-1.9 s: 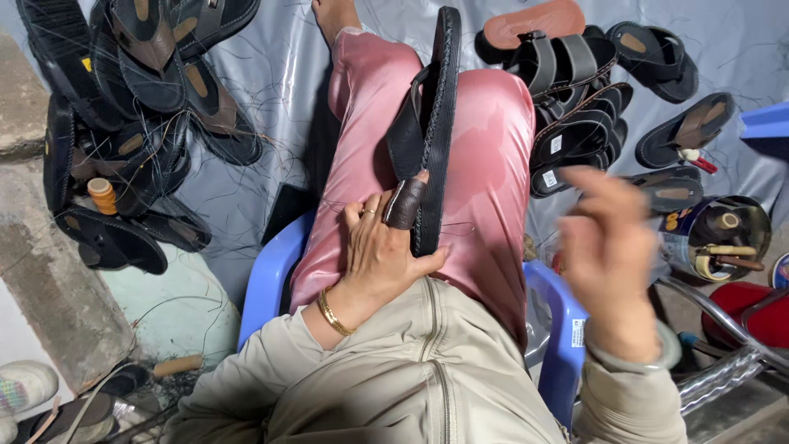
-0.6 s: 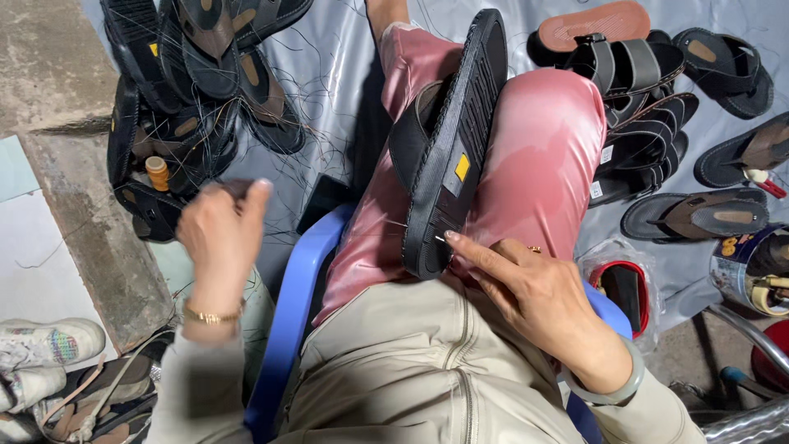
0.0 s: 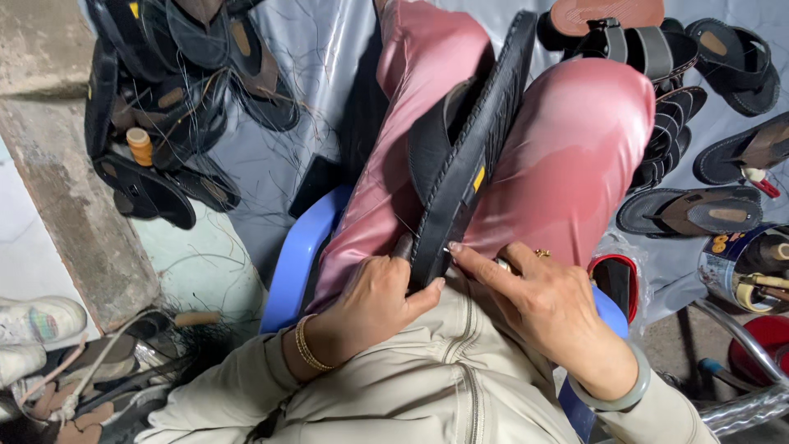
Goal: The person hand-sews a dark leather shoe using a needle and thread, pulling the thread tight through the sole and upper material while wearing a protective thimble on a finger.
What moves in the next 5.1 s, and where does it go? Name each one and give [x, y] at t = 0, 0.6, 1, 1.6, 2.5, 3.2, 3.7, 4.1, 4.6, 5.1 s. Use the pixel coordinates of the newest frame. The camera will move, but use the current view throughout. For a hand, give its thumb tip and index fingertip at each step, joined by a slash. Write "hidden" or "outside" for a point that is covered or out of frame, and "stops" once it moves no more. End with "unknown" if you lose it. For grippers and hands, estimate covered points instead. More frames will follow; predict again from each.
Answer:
wooden-handled sewing awl: [491, 263] [480, 263] [473, 260] [464, 256] [476, 266] [517, 260] [482, 258] [453, 256] [463, 259] hidden
black sewing thread: [399, 218] [385, 208] [385, 209] [390, 214] hidden [478, 255] [508, 262] [536, 268] hidden hidden
left hand: [444, 285]/[402, 286] [449, 287]/[413, 288] [445, 287]/[411, 291] [447, 285]/[416, 286] [418, 255]/[421, 245] [445, 272]/[426, 203] [432, 262]/[411, 213] [432, 266]/[434, 240] [446, 280]/[438, 244] [447, 266]/[423, 247]
right hand: [483, 279]/[452, 254] [467, 273]/[463, 242] [478, 275]/[456, 242] [463, 263]/[458, 224] [457, 277]/[469, 242] [518, 282]/[530, 225] unknown

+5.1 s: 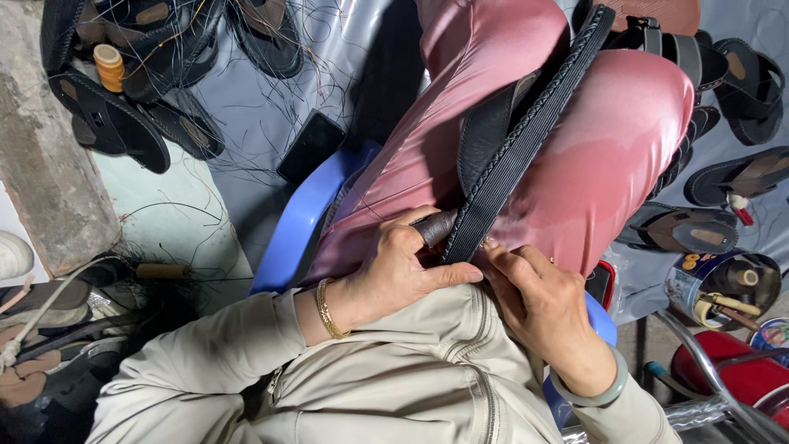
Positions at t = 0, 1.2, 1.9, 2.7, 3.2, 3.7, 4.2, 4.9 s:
black leather flip-flop: [520, 133] [524, 146] [517, 142] [524, 152] [517, 150] [536, 150] [550, 158] [562, 157]
wooden-handled sewing awl: hidden hidden hidden [507, 271] [489, 256] [550, 265] outside [589, 326]
black sewing thread: hidden hidden hidden hidden [429, 240] [520, 254] [549, 268] [550, 277]
left hand: [483, 267]/[456, 242] [464, 280]/[449, 219] [473, 282]/[441, 263] [422, 279]/[405, 260] [459, 282]/[451, 194] [492, 292]/[486, 194] [507, 290]/[507, 197] [528, 295]/[538, 201]
right hand: [489, 269]/[480, 254] [482, 273]/[488, 236] [503, 267]/[484, 229] [486, 278]/[510, 233] [486, 277]/[496, 232] [550, 278]/[573, 220] outside/[786, 349] [643, 269]/[626, 297]

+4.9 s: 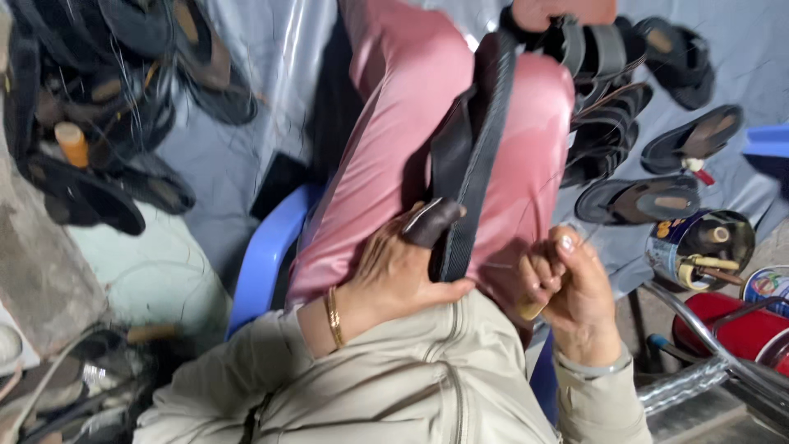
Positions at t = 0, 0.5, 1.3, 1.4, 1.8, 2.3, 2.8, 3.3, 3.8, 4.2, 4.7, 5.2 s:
black leather flip-flop: [472, 154] [536, 140] [507, 162] [526, 176] [474, 197] [469, 184] [480, 181] stops
wooden-handled sewing awl: [535, 303] [668, 91] [572, 194] [619, 204] [562, 183] hidden hidden hidden hidden hidden [663, 287] [562, 237]
black sewing thread: [499, 265] [499, 258] [499, 244] [499, 242] [346, 180] [359, 174] [359, 174] [359, 174] [483, 242] [477, 203] [538, 221] [511, 215]
left hand: [470, 285]/[460, 197] [502, 248]/[508, 240] [499, 237]/[474, 223] [481, 271]/[461, 256] [47, 149]/[32, 157] [486, 217]/[494, 114] [493, 214]/[505, 123] [496, 214]/[508, 124] [478, 242]/[472, 236] [482, 206]/[486, 161] [499, 193]/[524, 168] [459, 181]/[451, 171]
right hand: [568, 241]/[563, 270] [622, 84]/[649, 35] [548, 185]/[554, 141] [579, 191]/[584, 149] [526, 190]/[542, 156] [540, 239]/[518, 193] [553, 244]/[526, 187] [522, 222]/[513, 175] [525, 224]/[525, 179] [528, 228]/[523, 183] [637, 294]/[624, 242] [530, 226]/[531, 222]

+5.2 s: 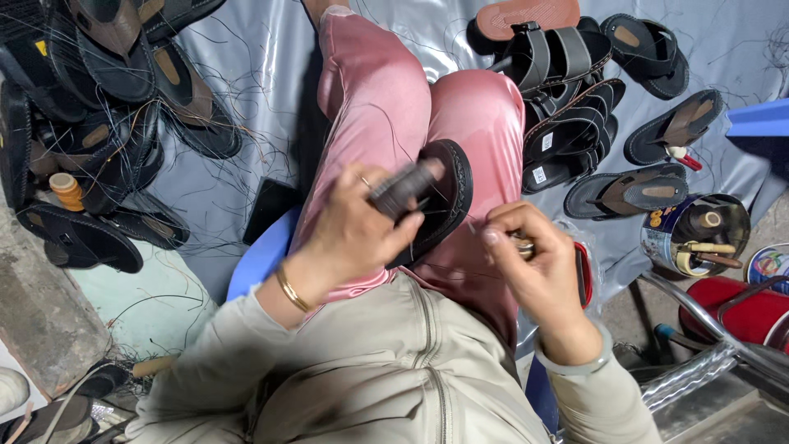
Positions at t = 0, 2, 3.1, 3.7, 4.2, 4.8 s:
black leather flip-flop: [436, 203] [429, 196] [432, 195] [418, 200] [429, 194] [438, 189]
wooden-handled sewing awl: [520, 247] hidden [486, 205] [505, 229] [510, 209] [510, 203]
black sewing thread: [476, 227] [421, 179] [339, 165] [431, 191] [346, 171] [432, 230]
left hand: [414, 202]/[406, 193] [186, 108]/[203, 76] [457, 221]/[459, 132] [385, 154]/[405, 121] [414, 215]/[394, 199] [444, 198]/[454, 161]
right hand: [489, 239]/[490, 234] [541, 227]/[526, 186] [490, 231]/[480, 198] [499, 254]/[502, 195] [500, 228]/[468, 178] [492, 226]/[476, 184]

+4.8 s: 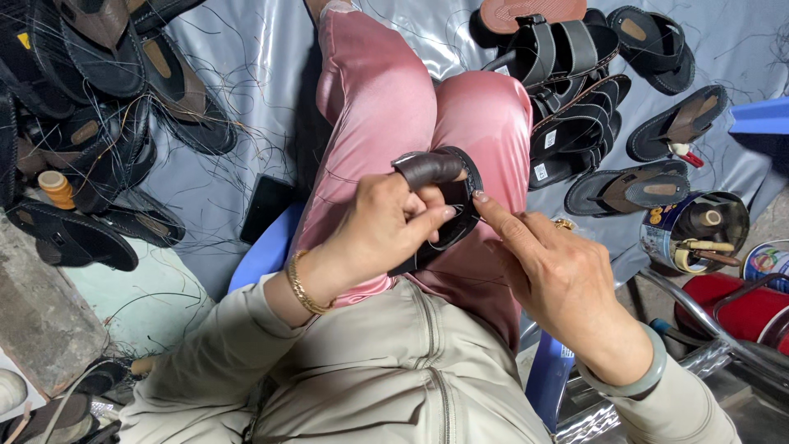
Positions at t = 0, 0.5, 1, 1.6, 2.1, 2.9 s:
wooden-handled sewing awl: [518, 220] [521, 220] [514, 218] [632, 291] [540, 253] hidden
black sewing thread: [436, 244] [404, 195] [341, 175] [510, 237] [438, 197] [493, 223]
left hand: [449, 214]/[460, 176] [378, 229]/[375, 222] [441, 217]/[447, 189] [463, 217]/[470, 188] [395, 169]/[371, 146] [403, 250]/[423, 252]
right hand: [498, 242]/[483, 200] [498, 235]/[486, 201] [497, 236]/[480, 200] [635, 301]/[614, 239] [500, 261]/[513, 234] [700, 182]/[701, 153]

